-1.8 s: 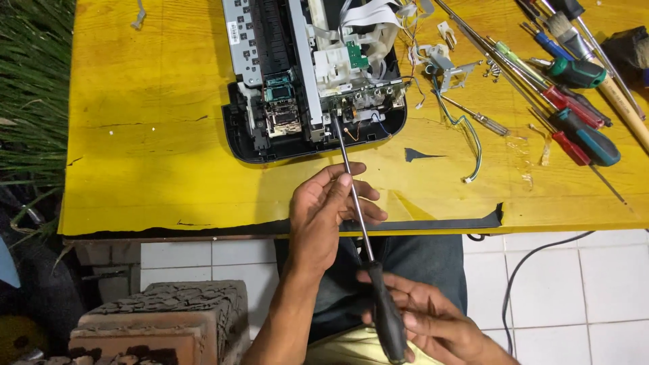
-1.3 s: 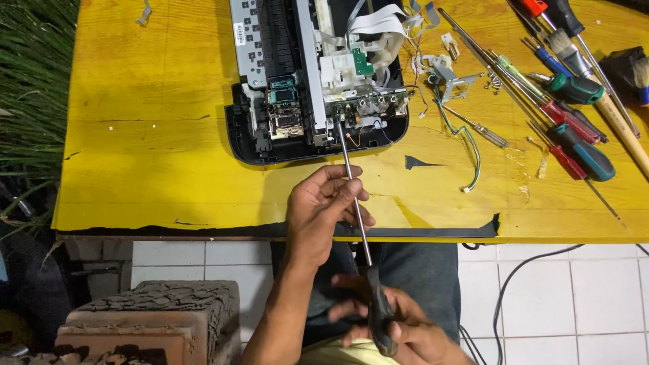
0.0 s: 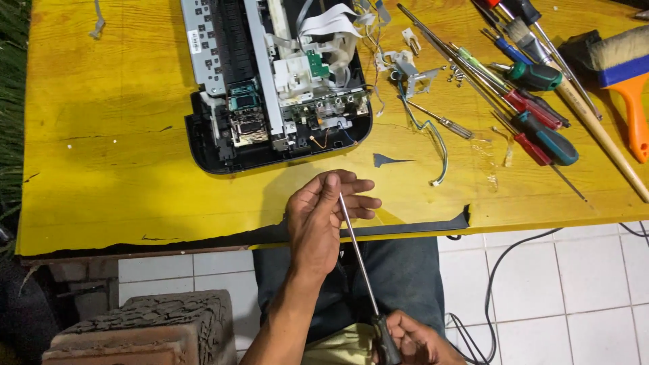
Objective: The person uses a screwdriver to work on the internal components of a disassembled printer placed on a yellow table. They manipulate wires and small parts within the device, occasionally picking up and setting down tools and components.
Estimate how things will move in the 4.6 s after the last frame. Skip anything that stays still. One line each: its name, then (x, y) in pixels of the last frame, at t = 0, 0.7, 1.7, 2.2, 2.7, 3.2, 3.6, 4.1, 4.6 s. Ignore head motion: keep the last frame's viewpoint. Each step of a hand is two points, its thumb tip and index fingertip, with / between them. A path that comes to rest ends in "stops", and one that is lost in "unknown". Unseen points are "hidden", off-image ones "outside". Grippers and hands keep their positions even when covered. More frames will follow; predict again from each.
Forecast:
long black-handled screwdriver: (369, 289) (552, 290) (483, 273) (389, 226) (392, 212) stops
left hand: (336, 176)/(355, 180) (476, 100)/(464, 106) (443, 144)/(443, 143) (336, 107)/(361, 89) (339, 94)/(361, 69) (337, 99)/(350, 88) (343, 104)/(357, 80) (342, 94)/(355, 83) (342, 102)/(358, 82)
right hand: (437, 363)/(385, 331) outside/(494, 350) (492, 358)/(444, 348) (401, 284)/(390, 253) (405, 275)/(397, 245) (404, 273)/(394, 243) (407, 274)/(399, 245) (407, 275)/(401, 243) (426, 274)/(404, 241)

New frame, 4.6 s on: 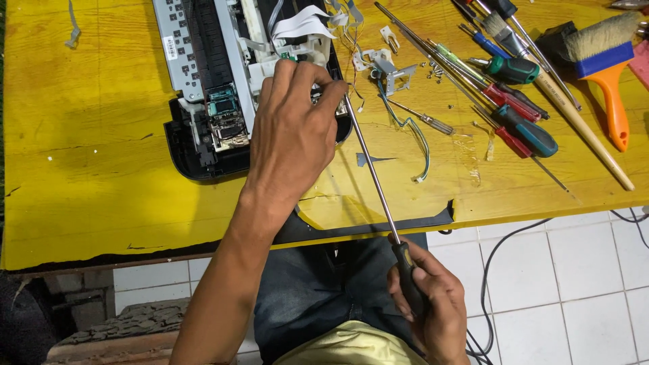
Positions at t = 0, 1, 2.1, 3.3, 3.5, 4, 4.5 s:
left hand: (325, 105)/(340, 84) (344, 138)/(348, 127) (383, 196)/(400, 185) (377, 186)/(390, 176) (379, 189)/(390, 179) (378, 184)/(389, 172) (378, 181)/(390, 172)
right hand: (417, 273)/(395, 240) (426, 275)/(419, 245) (426, 299)/(400, 264) (414, 301)/(395, 268) (413, 303)/(394, 270) (407, 301)/(402, 264) (452, 307)/(414, 253)

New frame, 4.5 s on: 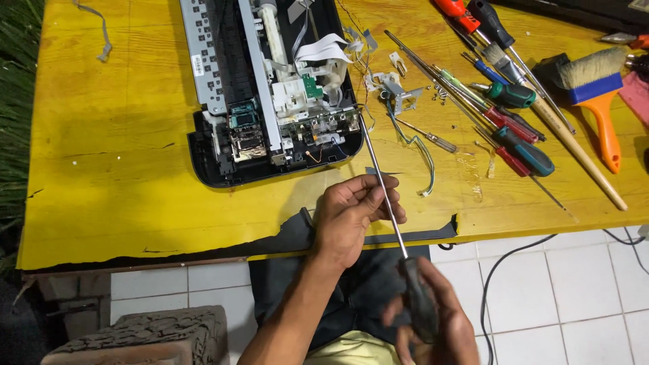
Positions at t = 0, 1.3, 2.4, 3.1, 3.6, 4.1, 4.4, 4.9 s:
long black-handled screwdriver: (396, 229) (384, 228) (387, 249) (457, 254) (505, 220) (479, 158) (479, 158) (507, 175)
left hand: (386, 192)/(396, 183) (383, 175)/(380, 166) (362, 151)/(384, 147) (445, 132)/(448, 130) (455, 120)/(446, 112) (368, 200)/(369, 189) (296, 195)/(296, 183) (411, 163)/(416, 146)
right hand: (455, 312)/(418, 262) (382, 319)/(397, 282) (407, 321)/(395, 290) (476, 329)/(462, 298) (507, 286)/(502, 260) (504, 209)/(518, 192) (511, 209)/(522, 191) (540, 227)/(550, 209)

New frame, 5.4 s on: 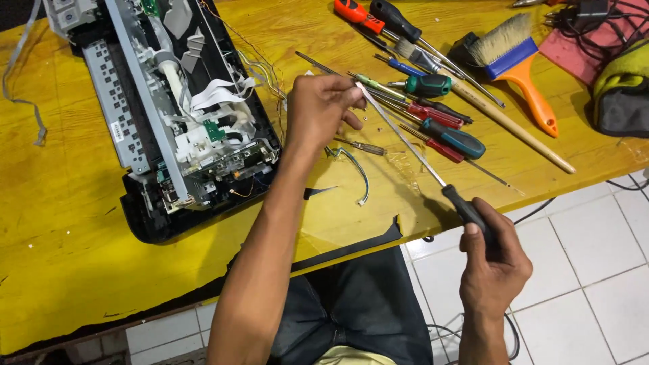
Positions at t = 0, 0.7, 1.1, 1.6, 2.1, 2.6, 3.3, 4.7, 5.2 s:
long black-handled screwdriver: (434, 174) (451, 143) (444, 165) (471, 103) (468, 108) (485, 108) (484, 101) (459, 105) (459, 105)
left hand: (360, 95)/(358, 87) (339, 104)/(347, 93) (322, 257)/(326, 244) (246, 283)/(248, 269) (306, 260)/(309, 252) (414, 85)/(435, 51) (398, 85)/(411, 31) (187, 190)/(167, 163) (192, 194)/(173, 165)
right hand: (472, 221)/(478, 202) (476, 188)/(489, 170) (470, 216)/(482, 198) (518, 159)/(521, 136) (522, 140)/(521, 125) (536, 133)/(534, 122) (529, 139)/(531, 118) (253, 160)/(265, 142) (255, 164)/(263, 140)

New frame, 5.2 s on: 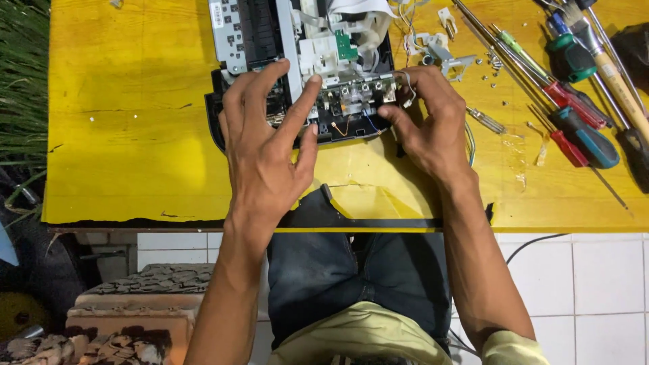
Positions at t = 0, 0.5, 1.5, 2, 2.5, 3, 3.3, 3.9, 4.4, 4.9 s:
disassembled printer: (302, 56) (302, 56) (302, 56) (302, 56) (302, 56) (302, 56) (302, 56) (302, 56) (301, 45) (286, 44)
left hand: (307, 121)/(316, 80) (307, 125)/(316, 81) (286, 142)/(328, 87) (319, 121)/(333, 91) (323, 121)/(299, 82) (322, 122)/(293, 82) (318, 136)/(287, 84) (321, 137)/(288, 86) (327, 136)/(287, 93) (281, 128)/(268, 107)
right hand: (375, 107)/(394, 81) (383, 94)/(396, 81) (386, 106)/(403, 78) (378, 110)/(400, 86) (382, 105)/(398, 83) (389, 107)/(395, 90) (394, 110)/(392, 94) (383, 105)/(386, 79) (384, 108)/(390, 77) (360, 168)/(370, 133)

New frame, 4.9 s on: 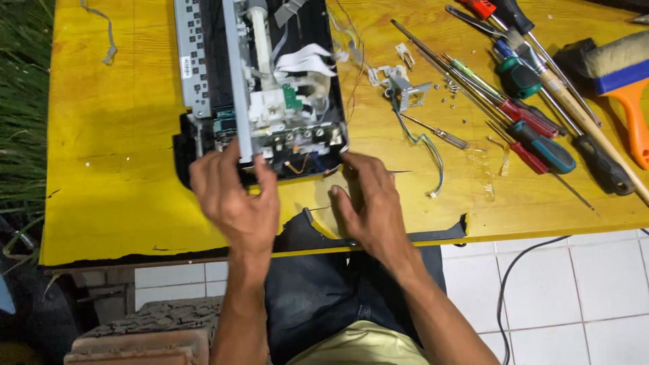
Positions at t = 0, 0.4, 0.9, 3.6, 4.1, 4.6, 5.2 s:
disassembled printer: (260, 83) (221, 104) (195, 102) (254, 93) (272, 94) (271, 101) (268, 105)
left hand: (257, 159)/(242, 141) (185, 196)/(170, 178) (121, 210)/(76, 191) (156, 123)/(136, 129) (208, 116)/(182, 92) (191, 126)/(175, 72) (86, 227)/(65, 197)
right hand: (334, 189)/(339, 157) (368, 106)/(368, 85) outside unknown

